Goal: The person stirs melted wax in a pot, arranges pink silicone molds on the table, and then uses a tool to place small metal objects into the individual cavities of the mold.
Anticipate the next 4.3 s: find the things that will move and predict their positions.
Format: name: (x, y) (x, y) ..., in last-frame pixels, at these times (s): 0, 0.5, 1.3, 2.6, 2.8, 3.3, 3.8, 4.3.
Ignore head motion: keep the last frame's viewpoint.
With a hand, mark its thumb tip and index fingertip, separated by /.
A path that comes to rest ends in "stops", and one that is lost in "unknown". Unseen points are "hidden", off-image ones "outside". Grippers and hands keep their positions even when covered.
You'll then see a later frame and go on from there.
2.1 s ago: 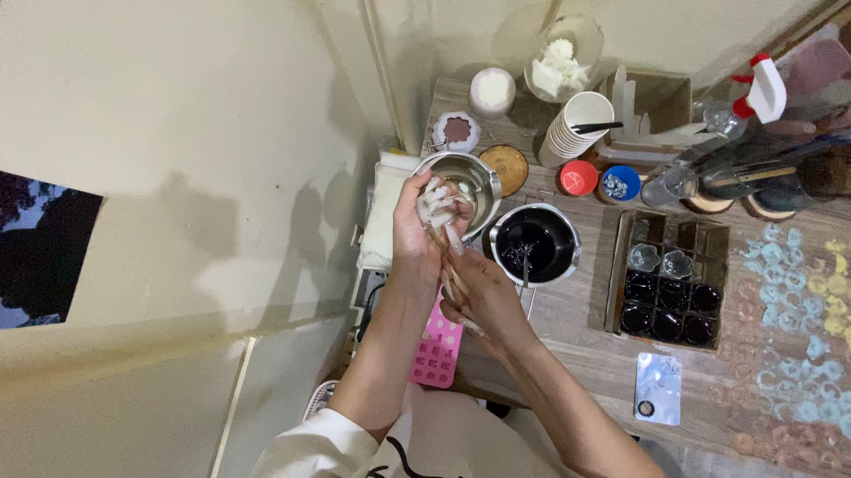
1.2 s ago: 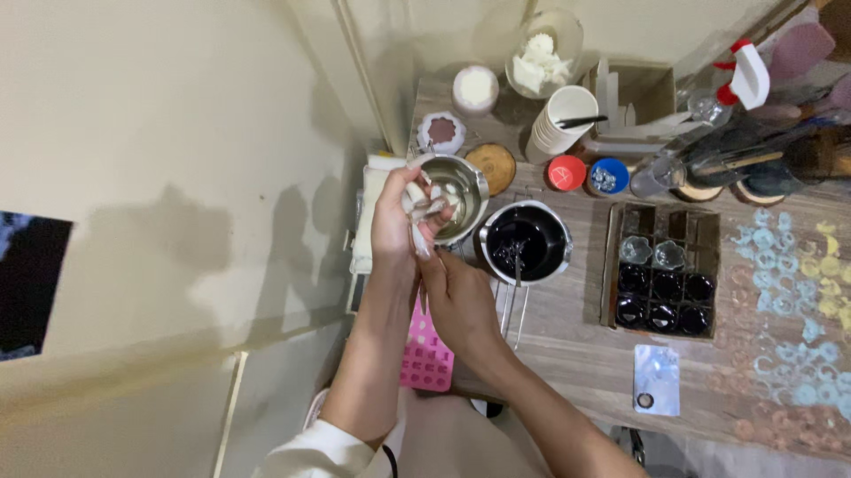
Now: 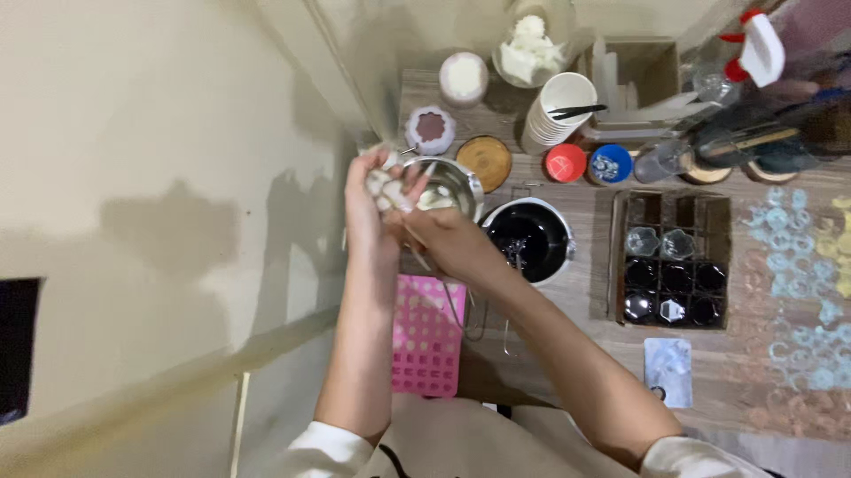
small clear glass candle holder: (387, 189) (396, 193) (407, 197) (405, 190) (404, 188) (418, 182) (436, 185) (435, 184)
small gold spoon with pale handle: (410, 228) (416, 216) (419, 224) (429, 214) (429, 212) (435, 212) (441, 225) (445, 225)
round white wax chunk: (386, 189) (393, 193) (404, 196) (401, 191) (401, 188) (417, 181) (435, 185) (434, 183)
left hand: (370, 155)/(386, 157) (362, 160)/(399, 169) (399, 170)/(406, 176) (383, 153)/(401, 168) (382, 149)/(398, 163) (395, 135)/(424, 150) (421, 148)/(446, 161) (410, 158)/(445, 166)
right hand: (405, 214)/(414, 249) (429, 232)/(431, 265) (429, 229)/(425, 269) (443, 229)/(447, 248) (438, 224)/(448, 244) (442, 234)/(435, 248) (444, 247)/(450, 251) (451, 246)/(452, 269)

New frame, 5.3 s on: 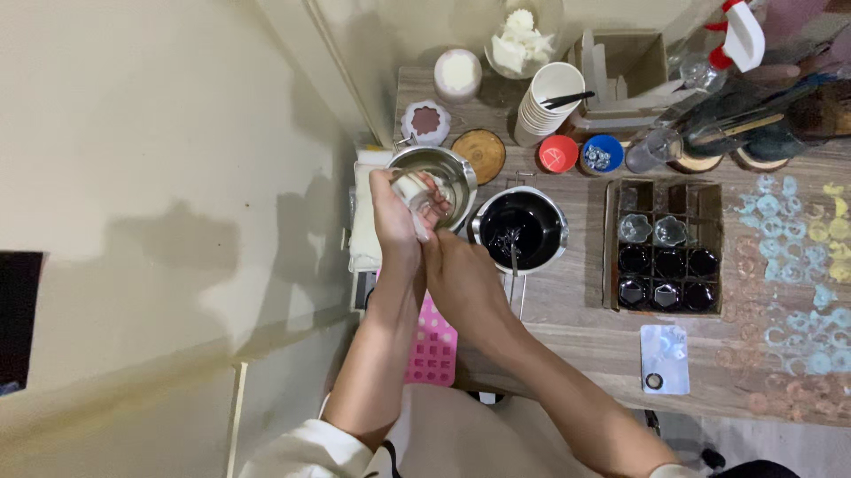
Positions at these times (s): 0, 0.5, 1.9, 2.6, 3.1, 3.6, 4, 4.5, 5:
small clear glass candle holder: (412, 191) (396, 192) (406, 202) (405, 209) (405, 205) (404, 207) (400, 202) (405, 204) (404, 196)
small gold spoon with pale handle: (427, 227) (415, 227) (425, 222) (425, 227) (429, 218) (429, 215) (425, 210) (432, 207) (431, 196)
round white wax chunk: (410, 190) (392, 189) (399, 203) (400, 214) (401, 213) (405, 219) (401, 214) (408, 214) (407, 205)
left hand: (388, 170)/(418, 176) (366, 168)/(404, 174) (392, 168)/(406, 177) (393, 176)/(404, 183) (395, 172)/(403, 181) (392, 177)/(402, 182) (390, 166)/(400, 175) stops
right hand: (427, 235)/(434, 254) (418, 237)/(421, 259) (430, 227)/(441, 233) (431, 237)/(435, 237) (433, 224)/(435, 233) (437, 223)/(443, 236) (434, 216)/(440, 221) (440, 213)/(449, 227) (440, 205)/(451, 217)

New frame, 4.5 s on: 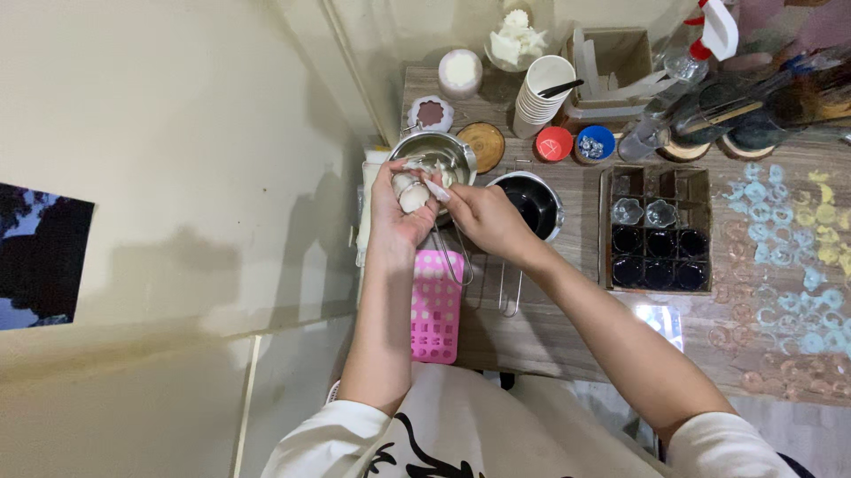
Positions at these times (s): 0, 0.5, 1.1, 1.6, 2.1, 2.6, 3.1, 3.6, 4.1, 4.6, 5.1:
small clear glass candle holder: (411, 191) (410, 184) (411, 178) (419, 161) (378, 142) (384, 161) (404, 168) (405, 167) (403, 174) (401, 180) (403, 183)
small gold spoon with pale handle: (436, 190) (435, 181) (439, 182) (451, 187) (463, 193) (461, 192) (430, 185) (418, 183) (421, 190) (419, 197) (426, 201)
round white wax chunk: (414, 197) (412, 190) (415, 183) (439, 186) (442, 175) stops
left hand: (402, 158)/(408, 166) (401, 156)/(407, 162) (390, 147)/(404, 151) (402, 128)/(411, 136) (348, 114)/(378, 115) (360, 148)/(391, 146) (382, 147)/(404, 146) (379, 147)/(410, 150) (379, 150)/(396, 156) (372, 155)/(399, 165) (374, 160)/(395, 172)
right hand: (443, 195)/(452, 209) (444, 188)/(454, 201) (447, 187)/(453, 194) (454, 190)/(458, 202) (468, 194)/(481, 196) (464, 209)/(467, 190) (438, 198)/(436, 184) (424, 200)/(423, 189) (430, 209)/(427, 197) (422, 219)/(424, 209) (435, 216)/(436, 216)

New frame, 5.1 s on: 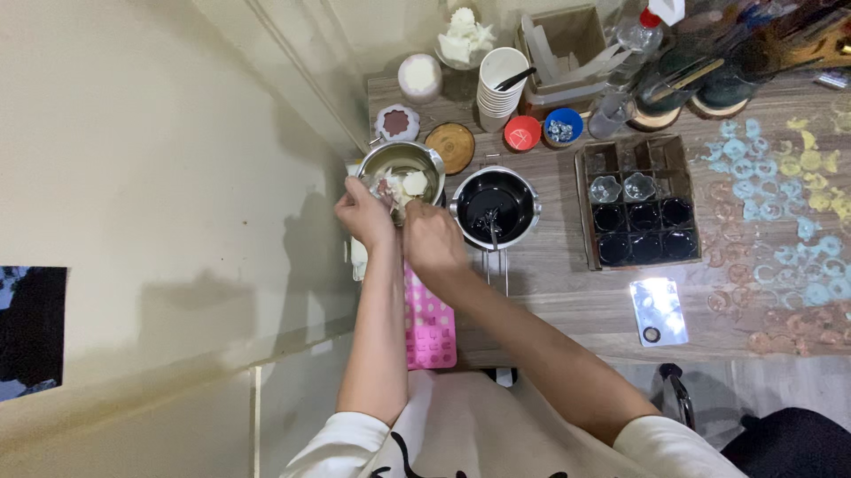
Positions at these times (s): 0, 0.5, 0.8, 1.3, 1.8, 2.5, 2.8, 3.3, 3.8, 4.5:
small clear glass candle holder: (380, 194) (356, 190) (357, 195) (367, 196) (385, 200) (384, 192) (387, 193) (372, 188) (380, 189) (379, 191)
small gold spoon with pale handle: (403, 208) (430, 191) (430, 186) (442, 189) (404, 206) (405, 206) (407, 205) (418, 194) (407, 198) (410, 203)
left hand: (348, 176)/(371, 184) (328, 184)/(344, 181) (326, 189)/(345, 183) (334, 188)/(366, 182) (357, 182)/(374, 195) (362, 181)/(368, 187) (363, 180)/(364, 189) (344, 180)/(347, 182) (345, 176)/(360, 175) (350, 178)/(354, 177)
right hand: (414, 222)/(415, 222) (444, 198)/(439, 210) (444, 195)/(439, 207) (447, 194)/(451, 190) (405, 218)/(409, 215) (411, 209)/(416, 213) (411, 210)/(416, 212) (426, 196)/(430, 197) (411, 204)/(416, 206) (420, 209)/(419, 208)

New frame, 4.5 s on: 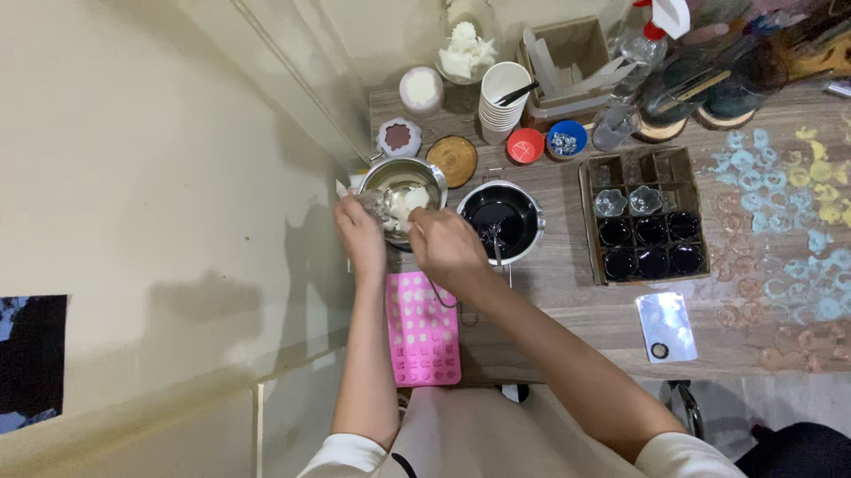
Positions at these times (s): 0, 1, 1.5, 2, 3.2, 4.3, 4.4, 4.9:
small clear glass candle holder: (376, 206) (378, 207) (378, 205) (377, 208) (329, 224) (348, 243) (367, 246) (551, 275)
small gold spoon with pale handle: (406, 220) (404, 216) (402, 226) (399, 227) (430, 220) (496, 241) (524, 247) (620, 266)
left hand: (347, 195)/(351, 192) (346, 197)/(355, 203) (348, 196)/(359, 197) (350, 198)/(361, 199) (294, 205)/(346, 196) (305, 231)/(361, 211) (319, 238)/(377, 215) (524, 259)/(559, 216)
right hand: (415, 226)/(415, 225) (416, 224)/(416, 222) (405, 231)/(406, 226) (407, 230)/(408, 225) (438, 224)/(444, 222) (517, 264)/(511, 243) (542, 272)/(540, 252) (632, 284)/(633, 271)

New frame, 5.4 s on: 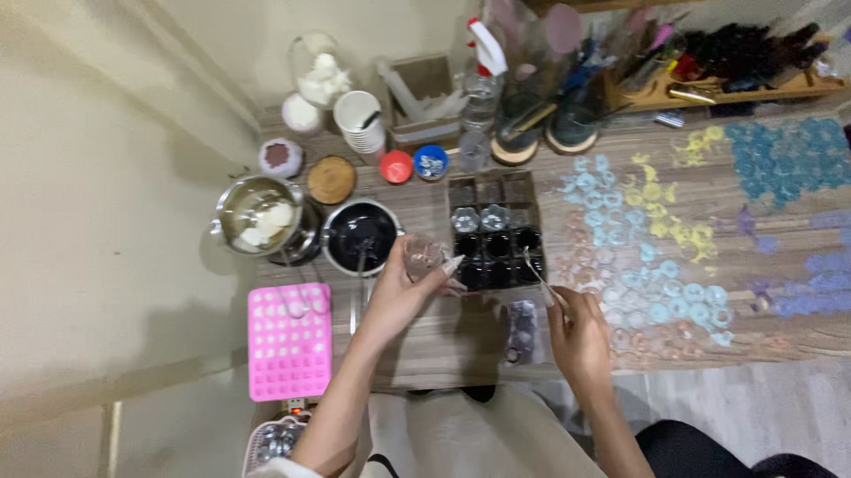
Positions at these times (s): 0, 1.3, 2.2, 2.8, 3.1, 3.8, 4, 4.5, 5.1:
small clear glass candle holder: (425, 258) (518, 213) stops
small gold spoon with pale handle: (543, 281) (534, 267) (271, 230) (241, 236) (243, 238) stops
silver metal stirring spoon: (362, 259) (362, 259) (362, 259) (362, 259) (362, 259) (362, 259) (362, 259) (365, 265) (380, 238)
left hand: (447, 266)/(432, 238) (414, 280)/(405, 263) (240, 321)/(259, 313) (180, 349)/(196, 337) (188, 344)/(212, 339) (187, 342)/(214, 331) (231, 353)/(234, 348) (296, 377)/(291, 382) (382, 301)/(396, 308)
right hand: (553, 302)/(556, 287) (548, 295)/(551, 274) (323, 232)/(322, 214) (278, 233)/(288, 215) (283, 230)/(291, 213) (367, 246)/(383, 229) (417, 300)/(427, 293) (356, 269)/(369, 257) (380, 238)/(392, 232)

